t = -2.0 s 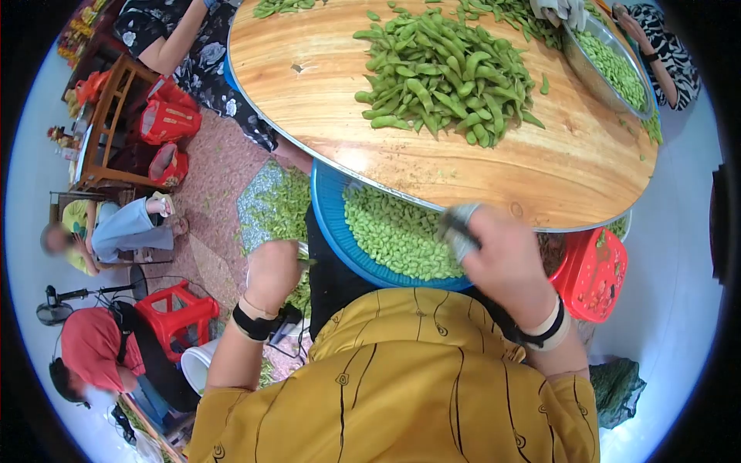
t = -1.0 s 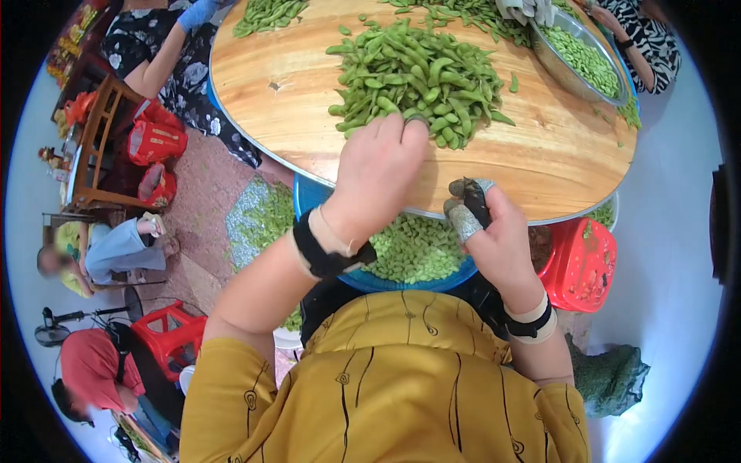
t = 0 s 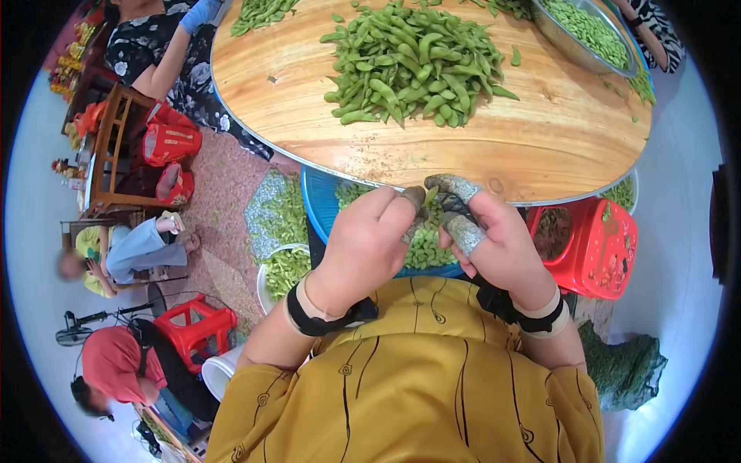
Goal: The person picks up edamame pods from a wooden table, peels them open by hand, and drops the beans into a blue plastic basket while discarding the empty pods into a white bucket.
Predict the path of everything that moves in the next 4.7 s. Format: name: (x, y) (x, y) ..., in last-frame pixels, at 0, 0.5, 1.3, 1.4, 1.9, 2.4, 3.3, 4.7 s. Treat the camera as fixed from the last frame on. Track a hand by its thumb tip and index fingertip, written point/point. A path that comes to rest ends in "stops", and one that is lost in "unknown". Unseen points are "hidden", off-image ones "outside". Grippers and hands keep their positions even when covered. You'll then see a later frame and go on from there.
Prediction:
green edamame pod: (431, 200) (420, 214) (411, 232) (401, 226) (412, 296) hidden hidden hidden
left hand: (391, 223)/(414, 198) (401, 228)/(401, 214) (396, 249)/(401, 254) (382, 244)/(387, 250) (407, 296)/(404, 305) (324, 229)/(314, 222) (379, 150)/(382, 119) (417, 235)/(432, 233)
right hand: (455, 229)/(433, 190) (448, 244)/(420, 221) (436, 242)/(440, 223) (442, 247)/(444, 228) (410, 282)/(414, 264) (411, 250)/(423, 234) (428, 248)/(432, 229) (452, 225)/(425, 208)

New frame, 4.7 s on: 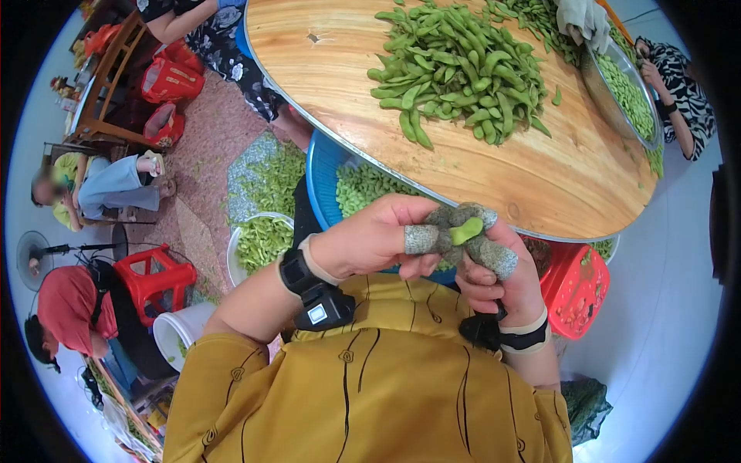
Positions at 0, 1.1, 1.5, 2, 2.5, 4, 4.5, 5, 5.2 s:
green edamame pod: (465, 230) (429, 243) (422, 303) (417, 250) (369, 249) hidden hidden hidden hidden
green edamame pod: (406, 125) (406, 125) (406, 125) (406, 125) (406, 125) (443, 197) (443, 214) (432, 218) (427, 230)
left hand: (445, 243)/(457, 243) (422, 256)/(405, 265) (413, 299)/(397, 321) (404, 262)/(400, 256) (354, 259)/(351, 268) (429, 211)/(441, 203) (420, 222)/(430, 216) (413, 233)/(415, 220) (414, 223)/(424, 236)
right hand: (482, 242)/(456, 217) (439, 254)/(444, 234) (429, 305)/(429, 287) (425, 253)/(441, 242) (415, 260)/(426, 246) (464, 236)/(464, 199) (460, 244)/(447, 209) (453, 248)/(434, 226) (453, 249)/(434, 230)

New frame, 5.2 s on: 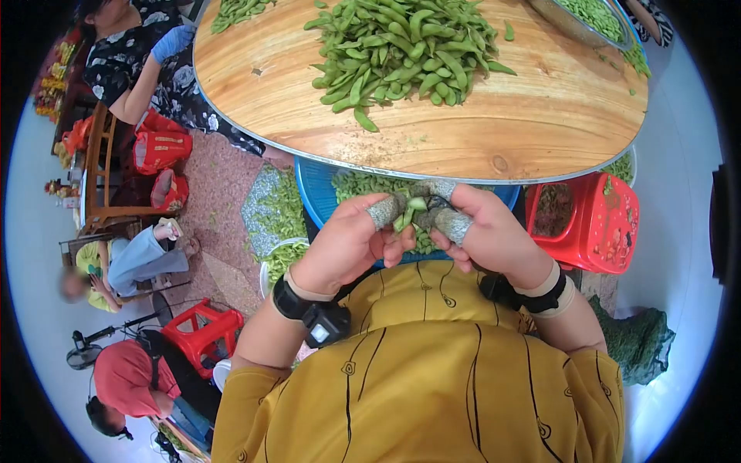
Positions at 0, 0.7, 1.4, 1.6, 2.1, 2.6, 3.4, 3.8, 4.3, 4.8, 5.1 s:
green edamame pod: (365, 119) (365, 119) (365, 119) (355, 119) (382, 153) (412, 192) (414, 193) (416, 202) (408, 203) (416, 215) (414, 208)
left hand: (395, 211)/(409, 220) (387, 222)/(393, 228) (296, 237)/(295, 224) (344, 161)/(362, 136) (356, 155)/(378, 129) (399, 197)/(405, 177) (404, 213)/(409, 204) (398, 211)/(408, 212) (401, 214)/(400, 229) (399, 234)/(414, 231) (402, 233)/(410, 236)
right hand: (443, 224)/(418, 210) (443, 227)/(449, 209) (404, 243)/(414, 237) (560, 235)/(516, 228) unknown

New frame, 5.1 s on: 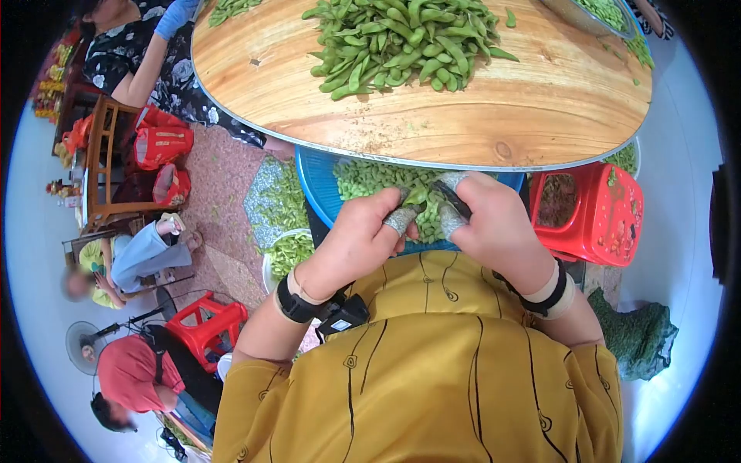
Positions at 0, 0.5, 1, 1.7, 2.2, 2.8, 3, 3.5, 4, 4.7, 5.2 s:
green edamame pod: (416, 196) (413, 186) (410, 176) (427, 176) (414, 172) (418, 175) (408, 193) (424, 203) hidden hidden hidden
left hand: (404, 221)/(412, 224) (404, 201)/(407, 205) (401, 193)/(415, 189) (414, 192)/(423, 200) (405, 183)/(417, 192) (405, 187)/(412, 194) (390, 192)/(414, 201) (401, 196)/(423, 211) (416, 210)/(417, 221) (399, 231)/(399, 222) (392, 243)/(396, 231)
right hand: (448, 217)/(457, 199) (440, 201)/(435, 189) (455, 217)/(437, 189) (446, 199)/(422, 183) (447, 208)/(421, 192) (437, 198)/(414, 184) (429, 205)/(409, 185) (431, 208)/(429, 200) (429, 204)/(428, 197) (437, 221)/(445, 215) (426, 228)/(435, 212)

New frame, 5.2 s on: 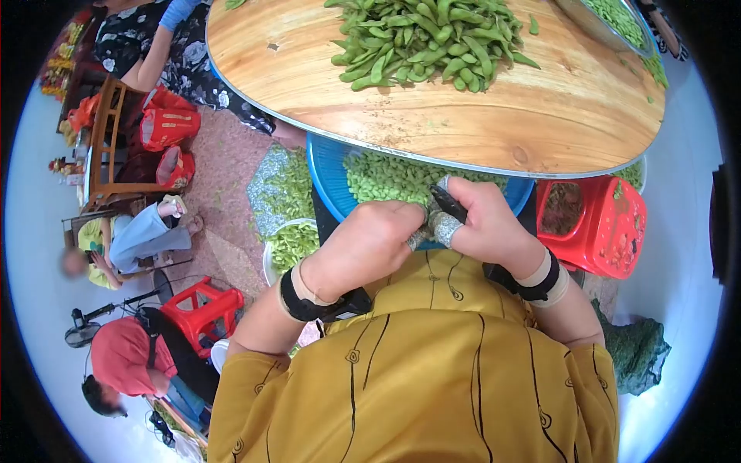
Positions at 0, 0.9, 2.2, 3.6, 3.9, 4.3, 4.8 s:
green edamame pod: hidden hidden (447, 154) (446, 180) (434, 176) (426, 177) (436, 199)
left hand: (404, 240)/(409, 228) (371, 114)/(360, 93) (445, 175)/(455, 151) (417, 203)/(423, 192) (410, 194)/(414, 192) (408, 192)/(408, 189) (409, 226)/(436, 219)
right hand: (439, 227)/(449, 211) (447, 227)/(450, 217) (471, 176)/(456, 173) (466, 198)/(445, 184) (461, 196)/(431, 170) (451, 198)/(432, 197) (449, 221)/(460, 199)

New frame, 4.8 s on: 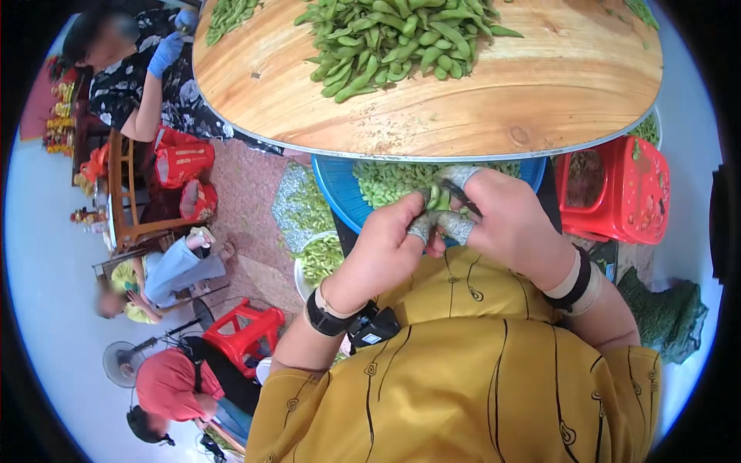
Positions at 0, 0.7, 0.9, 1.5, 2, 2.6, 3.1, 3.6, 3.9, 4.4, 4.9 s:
green edamame pod: (438, 198) (441, 216) (433, 212) (438, 219) (430, 202) (401, 233) hidden hidden hidden hidden hidden
left hand: (415, 230)/(442, 219) (418, 238)/(430, 246) (416, 228)/(424, 235) (419, 231)/(422, 226) (413, 232)/(424, 235) (396, 251)/(403, 251) (347, 105)/(342, 93) (425, 199)/(422, 180) (431, 205)/(442, 189) (425, 205)/(426, 191) (414, 193)/(432, 203)
right hand: (454, 219)/(461, 195) (471, 201)/(473, 187) (460, 223)/(458, 208) (455, 227)/(460, 206) (465, 203)/(472, 188) (432, 235)/(444, 219) (459, 222)/(466, 207) (463, 197)/(462, 179) (467, 196)/(457, 178) (468, 210)/(444, 178) (463, 206)/(443, 187)

